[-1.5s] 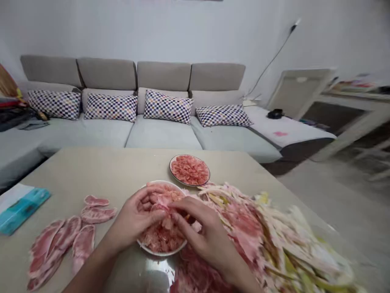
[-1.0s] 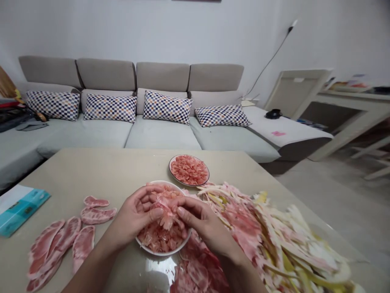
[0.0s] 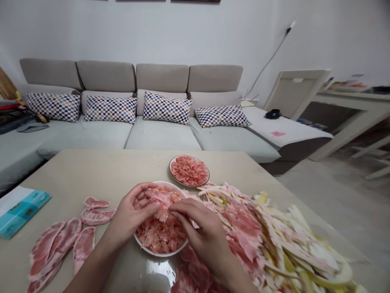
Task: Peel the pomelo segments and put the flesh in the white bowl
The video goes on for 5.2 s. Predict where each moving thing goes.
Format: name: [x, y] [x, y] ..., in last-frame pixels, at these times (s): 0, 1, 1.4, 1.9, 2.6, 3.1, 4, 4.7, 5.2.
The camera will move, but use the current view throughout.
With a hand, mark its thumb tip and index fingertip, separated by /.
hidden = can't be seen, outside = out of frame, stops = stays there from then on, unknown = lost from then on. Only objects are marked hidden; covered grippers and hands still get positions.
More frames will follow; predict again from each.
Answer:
pink pomelo segment: [161, 203] [165, 202] [167, 205] [165, 208] [168, 207] [166, 201] [162, 198] [168, 206] [169, 210]
left hand: [161, 202]/[157, 187] [164, 204]/[161, 189] [165, 207]/[164, 196] [172, 215]/[166, 196] [165, 213]/[162, 195] [164, 205]/[160, 192] [158, 200]/[157, 188] [167, 214]/[165, 202] [169, 216]/[166, 203]
right hand: [178, 212]/[168, 211] [172, 214]/[167, 202] [169, 218]/[167, 204] [174, 216]/[168, 206] [183, 211]/[178, 209] [174, 214]/[172, 205] [179, 215]/[175, 218] [175, 219]/[170, 209] [178, 217]/[171, 213]

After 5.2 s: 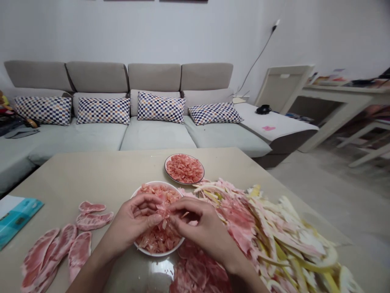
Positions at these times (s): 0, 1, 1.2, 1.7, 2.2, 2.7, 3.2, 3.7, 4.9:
pink pomelo segment: [163, 210] [162, 205] [161, 202] [159, 201] [159, 204] [154, 200] [157, 200] [155, 199] [158, 201]
left hand: [163, 216]/[160, 203] [157, 210]/[156, 197] [153, 205]/[153, 193] [152, 203]/[151, 189] [153, 208]/[154, 190] [147, 202]/[147, 186] [150, 203]/[150, 188] [148, 202]/[148, 186] [152, 202]/[152, 188]
right hand: [172, 217]/[165, 213] [173, 203]/[170, 203] [175, 205]/[172, 201] [167, 219]/[166, 204] [172, 213]/[167, 213] [176, 215]/[173, 214] [166, 216]/[164, 207] [178, 212]/[168, 212] [174, 208]/[164, 207]

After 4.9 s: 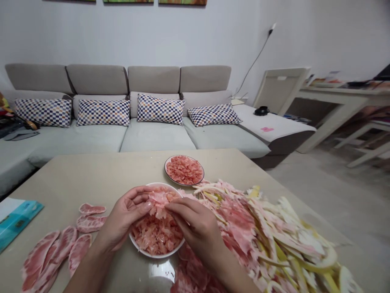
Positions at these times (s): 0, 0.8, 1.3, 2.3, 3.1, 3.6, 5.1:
pink pomelo segment: [158, 203] [161, 204] [164, 209] [161, 212] [164, 213] [162, 212] [161, 207]
left hand: [153, 203]/[153, 189] [157, 205]/[158, 197] [163, 213]/[162, 203] [161, 213]/[162, 205] [159, 209]/[162, 202] [162, 214]/[161, 203] [158, 207]/[159, 203]
right hand: [174, 210]/[165, 208] [173, 210]/[167, 204] [167, 217]/[164, 208] [166, 216]/[163, 204] [171, 205]/[166, 208] [165, 212]/[162, 206] [169, 211]/[163, 203]

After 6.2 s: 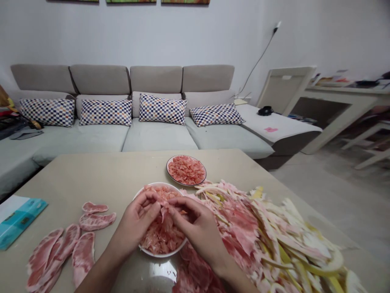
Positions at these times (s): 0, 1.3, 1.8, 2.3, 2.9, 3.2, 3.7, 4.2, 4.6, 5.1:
pink pomelo segment: [164, 208] [150, 199] [152, 205] [162, 211] [157, 209] [156, 207] [158, 210] [158, 209] [159, 209] [158, 213]
left hand: [163, 205]/[162, 202] [150, 198]/[148, 197] [154, 201]/[151, 201] [163, 210]/[160, 211] [159, 206]/[156, 206] [154, 201]/[152, 201] [158, 204]/[155, 203] [159, 202]/[156, 200] [156, 203]/[161, 196] [166, 217]/[165, 220]
right hand: [169, 207]/[166, 204] [179, 203]/[176, 199] [174, 207]/[167, 202] [172, 210]/[169, 209] [172, 210]/[169, 212] [173, 208]/[165, 210] [167, 215]/[163, 215] [169, 212]/[166, 210] stops

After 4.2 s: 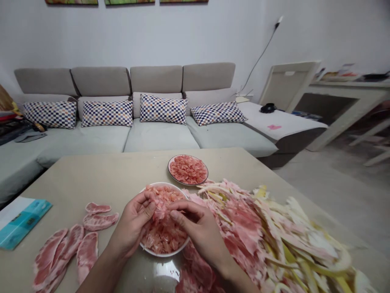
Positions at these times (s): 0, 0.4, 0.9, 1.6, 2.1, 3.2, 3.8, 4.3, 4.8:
left hand: [160, 202]/[157, 200] [157, 203]/[163, 196] [167, 217]/[167, 219] [164, 213]/[164, 216] [164, 212]/[166, 217] [168, 218]/[162, 224] [162, 211]/[161, 219] [165, 215]/[164, 221] [159, 209]/[156, 217]
right hand: [170, 211]/[168, 210] [171, 212]/[166, 212] [172, 212]/[167, 210] [167, 215]/[164, 207] [174, 208]/[169, 206] [170, 211]/[169, 213] [173, 209]/[167, 207] [167, 220]/[162, 214] [174, 209]/[168, 206]

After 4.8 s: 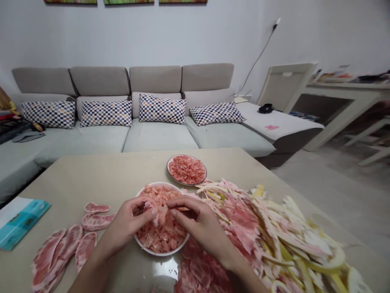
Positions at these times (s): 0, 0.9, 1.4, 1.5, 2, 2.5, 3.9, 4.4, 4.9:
pink pomelo segment: [157, 212] [151, 211] [155, 211] [156, 211] [156, 216] [151, 212] [157, 213] [141, 198] [145, 205]
left hand: [158, 209]/[155, 216] [157, 208]/[156, 217] [160, 208]/[159, 214] [160, 208]/[161, 213] [164, 217]/[162, 219] [157, 210]/[157, 210] [161, 210]/[159, 211] [140, 193]/[142, 193] [143, 197]/[145, 196]
right hand: [173, 209]/[167, 205] [177, 203]/[174, 202] [164, 220]/[162, 205] [164, 219]/[161, 207] [165, 219]/[159, 209] [176, 208]/[171, 202] [166, 216]/[161, 217] [175, 211]/[165, 209] [175, 202]/[168, 201]

